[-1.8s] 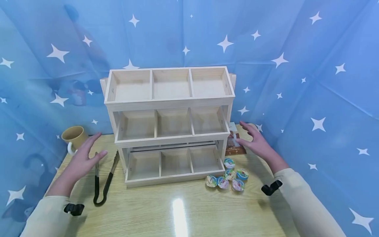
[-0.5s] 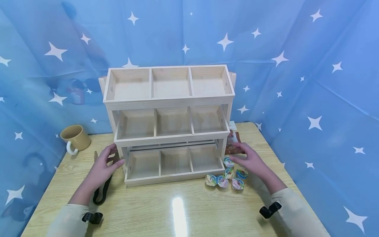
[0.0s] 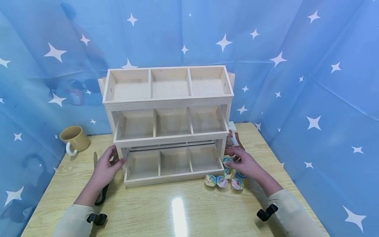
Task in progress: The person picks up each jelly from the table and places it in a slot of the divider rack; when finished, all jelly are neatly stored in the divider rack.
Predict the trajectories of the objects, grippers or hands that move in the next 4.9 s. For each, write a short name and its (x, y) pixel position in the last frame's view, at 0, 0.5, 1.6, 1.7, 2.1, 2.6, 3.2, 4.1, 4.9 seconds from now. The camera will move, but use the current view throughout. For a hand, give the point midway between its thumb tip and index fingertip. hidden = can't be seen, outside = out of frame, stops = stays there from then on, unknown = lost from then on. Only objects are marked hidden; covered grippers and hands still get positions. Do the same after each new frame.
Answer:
blue and white jelly cup: (227, 162) (227, 162) (232, 157) (232, 157) (222, 160) (184, 162) (151, 162) (135, 168) (135, 168)
right hand: (230, 158) (228, 161) (233, 157) (234, 156) (225, 161) (187, 164) (152, 164) (137, 170) (154, 165)

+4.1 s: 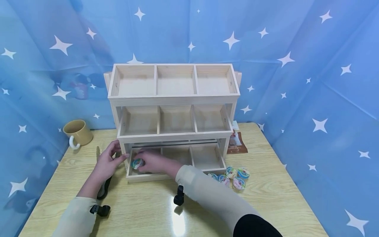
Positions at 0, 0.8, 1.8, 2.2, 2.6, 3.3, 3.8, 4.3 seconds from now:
blue and yellow jelly cup: (243, 174) (243, 174) (243, 174) (243, 174) (243, 174) (236, 164) (207, 163) (178, 162)
right hand: (140, 166) (157, 162) (237, 167) (247, 170) (247, 173) (239, 165) (210, 166) (180, 164)

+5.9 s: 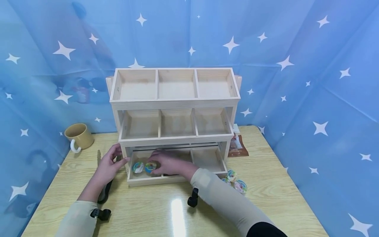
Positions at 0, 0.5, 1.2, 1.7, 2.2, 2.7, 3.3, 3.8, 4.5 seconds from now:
pink jelly cup: (241, 186) (241, 186) (241, 186) (241, 186) (241, 186) (241, 186) (240, 187) (242, 184) (219, 170)
right hand: (153, 169) (153, 168) (177, 167) (210, 170) (232, 177) (242, 184) (243, 188) (244, 187) (221, 171)

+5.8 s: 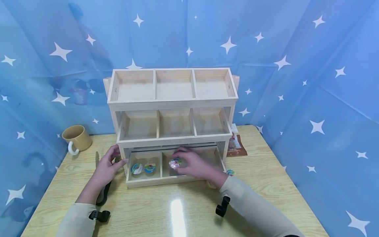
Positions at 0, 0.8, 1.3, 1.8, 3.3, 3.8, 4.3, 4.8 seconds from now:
right hand: (177, 165) (171, 167) (171, 168) (170, 168) (220, 169) (236, 175) (234, 177) (234, 177)

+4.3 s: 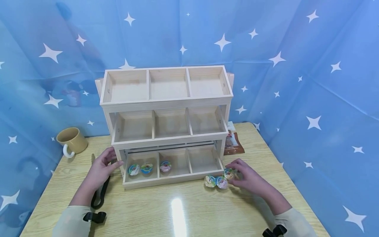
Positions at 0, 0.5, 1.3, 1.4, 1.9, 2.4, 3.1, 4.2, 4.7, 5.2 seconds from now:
yellow jelly cup: (229, 174) (229, 175) (224, 165) (220, 165) (202, 162) (184, 161) (178, 165) stops
right hand: (231, 175) (231, 176) (227, 167) (223, 166) (205, 164) (187, 162) (180, 166) (180, 166) (185, 163) (203, 168)

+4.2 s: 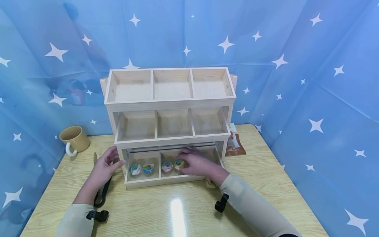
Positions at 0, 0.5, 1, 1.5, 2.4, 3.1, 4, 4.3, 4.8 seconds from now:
pink and blue jelly cup: (222, 183) (222, 183) (222, 183) (222, 183) (222, 184) (226, 177) (206, 163) (200, 161) (197, 163)
right hand: (182, 166) (187, 164) (205, 169) (222, 179) (225, 185) (229, 177) (209, 164) (203, 162) (201, 162)

